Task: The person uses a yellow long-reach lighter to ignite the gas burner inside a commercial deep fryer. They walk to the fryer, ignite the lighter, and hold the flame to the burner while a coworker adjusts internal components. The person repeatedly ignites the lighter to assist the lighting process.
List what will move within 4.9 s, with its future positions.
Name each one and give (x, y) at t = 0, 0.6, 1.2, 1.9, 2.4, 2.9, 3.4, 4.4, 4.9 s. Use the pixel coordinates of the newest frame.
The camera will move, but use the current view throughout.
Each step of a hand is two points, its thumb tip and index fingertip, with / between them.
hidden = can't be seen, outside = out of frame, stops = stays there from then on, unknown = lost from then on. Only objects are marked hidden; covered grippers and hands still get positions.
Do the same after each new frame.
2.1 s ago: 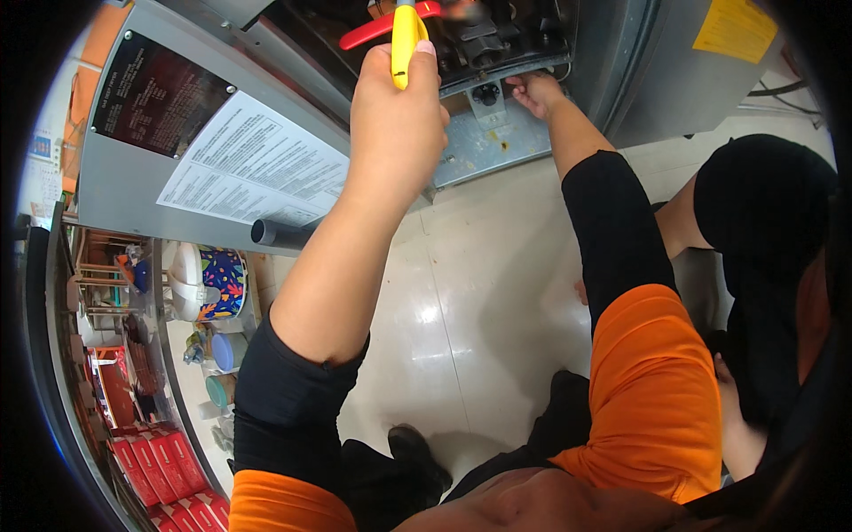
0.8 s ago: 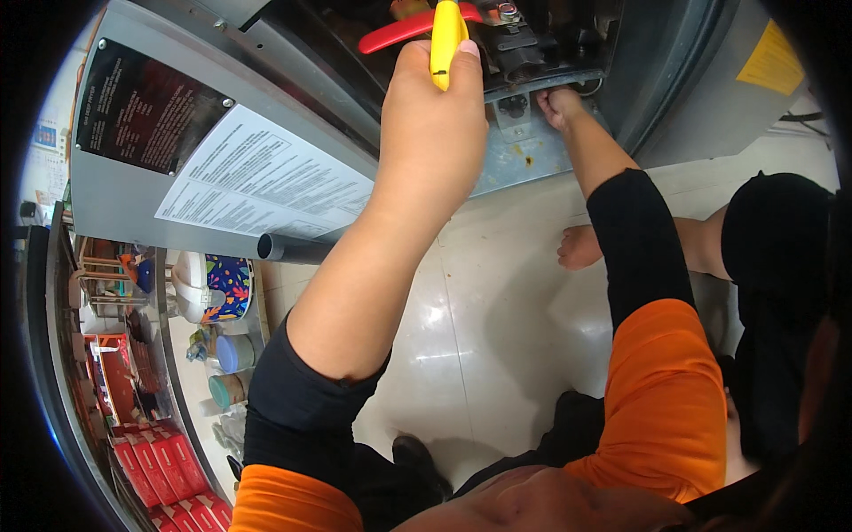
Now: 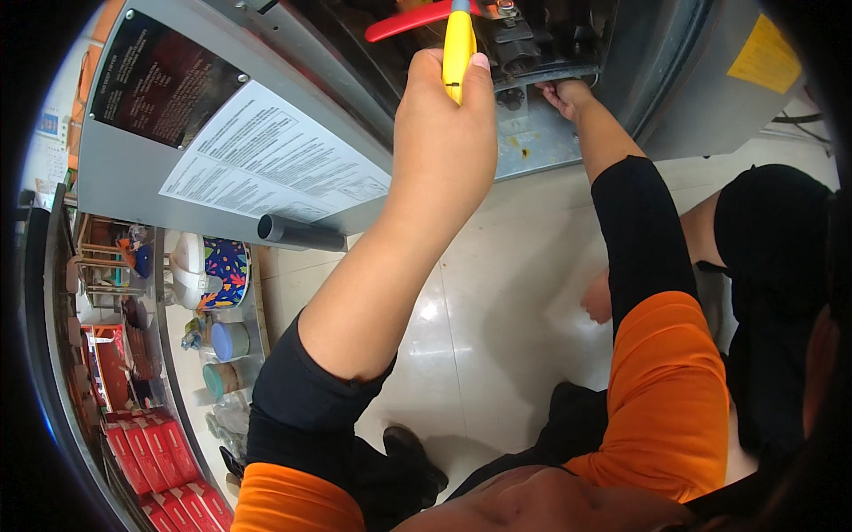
yellow long-reach lighter: (459, 36) (458, 30) (448, 68) (436, 106) (435, 124) (436, 130) (439, 130) (460, 52) (443, 32)
left hand: (481, 62)/(463, 77) (480, 59)/(460, 72) (471, 96)/(453, 108) (481, 91)/(462, 93) (481, 100)/(463, 105) (478, 104)/(461, 111) (477, 106)/(460, 117) (480, 80)/(458, 88) (464, 50)/(443, 64)
right hand: (547, 73)/(540, 72) (549, 61)/(548, 59) (546, 72)/(538, 74) (544, 85)/(548, 83) (548, 77)/(556, 75) (551, 75)/(559, 75) (549, 76)/(553, 75) (540, 85)/(546, 89) (551, 79)/(542, 80)

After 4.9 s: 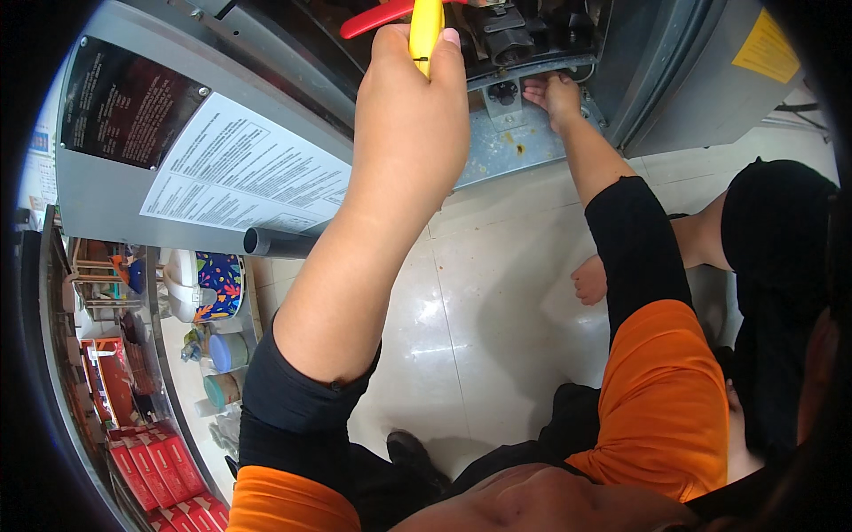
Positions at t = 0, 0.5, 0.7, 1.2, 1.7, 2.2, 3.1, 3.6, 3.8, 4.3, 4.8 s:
yellow long-reach lighter: (426, 23) (437, 23) (435, 20) (436, 23) (436, 24) (436, 13) (434, 18) (476, 134) (476, 237) (418, 377) (391, 380)
left hand: (450, 41)/(428, 57) (458, 42)/(433, 51) (461, 33)/(436, 47) (461, 44)/(435, 56) (459, 48)/(432, 58) (457, 47)/(430, 56) (458, 50)/(429, 59) (486, 179)/(454, 149) (485, 269)/(452, 238) (430, 390)/(404, 378) (400, 393)/(383, 388)
right hand: (546, 71)/(537, 72) (536, 66)/(530, 64) (537, 64)/(530, 63) (538, 63)/(532, 62) (540, 56)/(538, 58) (543, 53)/(545, 52) (540, 59)/(539, 55) (537, 60)/(536, 56) (534, 62)/(532, 58) (539, 55)/(538, 53) (552, 57)/(553, 56)

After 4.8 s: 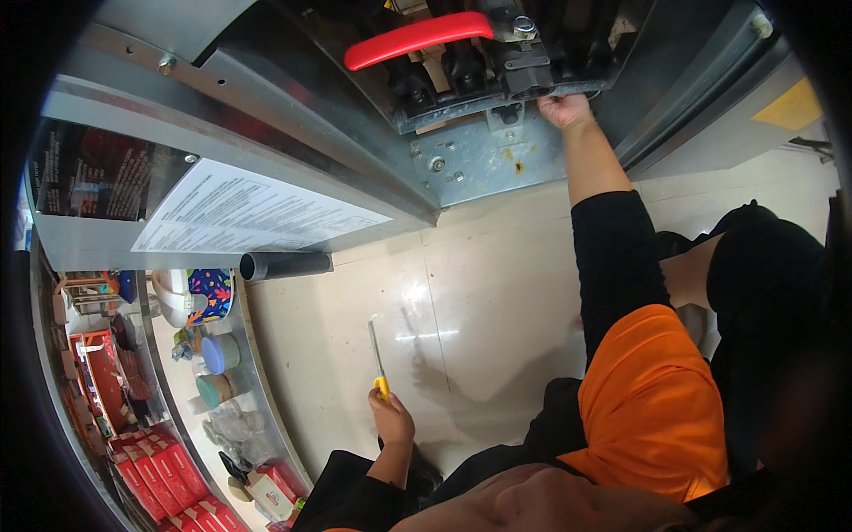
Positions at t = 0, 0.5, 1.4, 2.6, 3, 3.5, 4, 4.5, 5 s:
yellow long-reach lighter: (382, 382) (353, 409) (376, 379) (457, 220) (459, 87) (459, 60) (466, 65) (416, 250) (391, 380)
left hand: (391, 395)/(374, 389) (365, 418)/(348, 417) (388, 397)/(373, 392) (471, 270)/(441, 239) (476, 143)/(437, 123) (479, 109)/(441, 98) (485, 124)/(446, 108) (429, 293)/(402, 263) (398, 401)/(390, 395)
right hand: (557, 68)/(558, 67) (558, 67)/(553, 61) (548, 72)/(546, 67) (556, 73)/(555, 72) (550, 70)/(545, 62) (543, 75)/(540, 69) (545, 72)/(542, 66) (542, 70)/(540, 62) (541, 75)/(540, 72)

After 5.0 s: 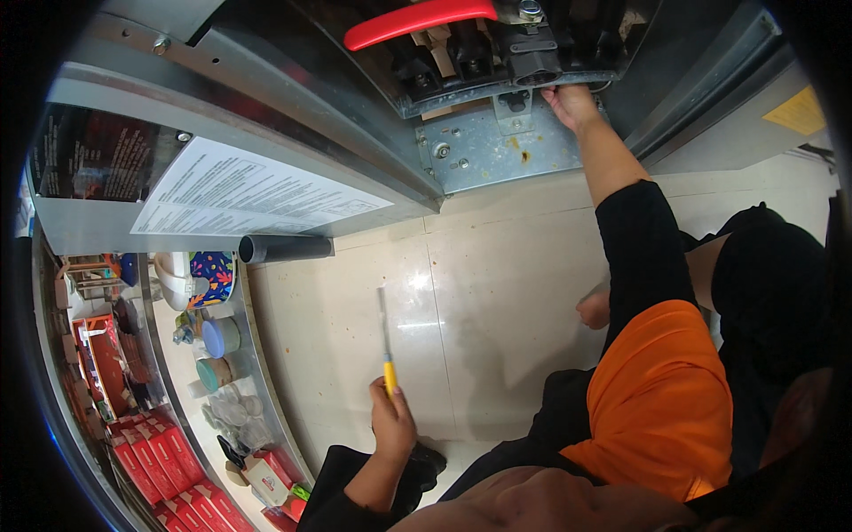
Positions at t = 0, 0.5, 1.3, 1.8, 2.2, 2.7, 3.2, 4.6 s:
yellow long-reach lighter: (389, 368) (324, 396) (366, 375) (446, 181) (476, 44) (458, 19) (492, 71) (266, 387)
left hand: (395, 390)/(388, 384) (331, 400)/(330, 403) (375, 387)/(371, 383) (458, 240)/(428, 209) (487, 97)/(452, 90) (480, 59)/(442, 61) (493, 124)/(482, 123) (270, 408)/(290, 390)
right hand: (548, 64)/(547, 62) (542, 76)/(537, 73) (546, 63)/(540, 60) (559, 58)/(553, 51) (551, 65)/(548, 59) (553, 62)/(549, 57) (553, 62)/(550, 56) (324, 424)/(286, 401)

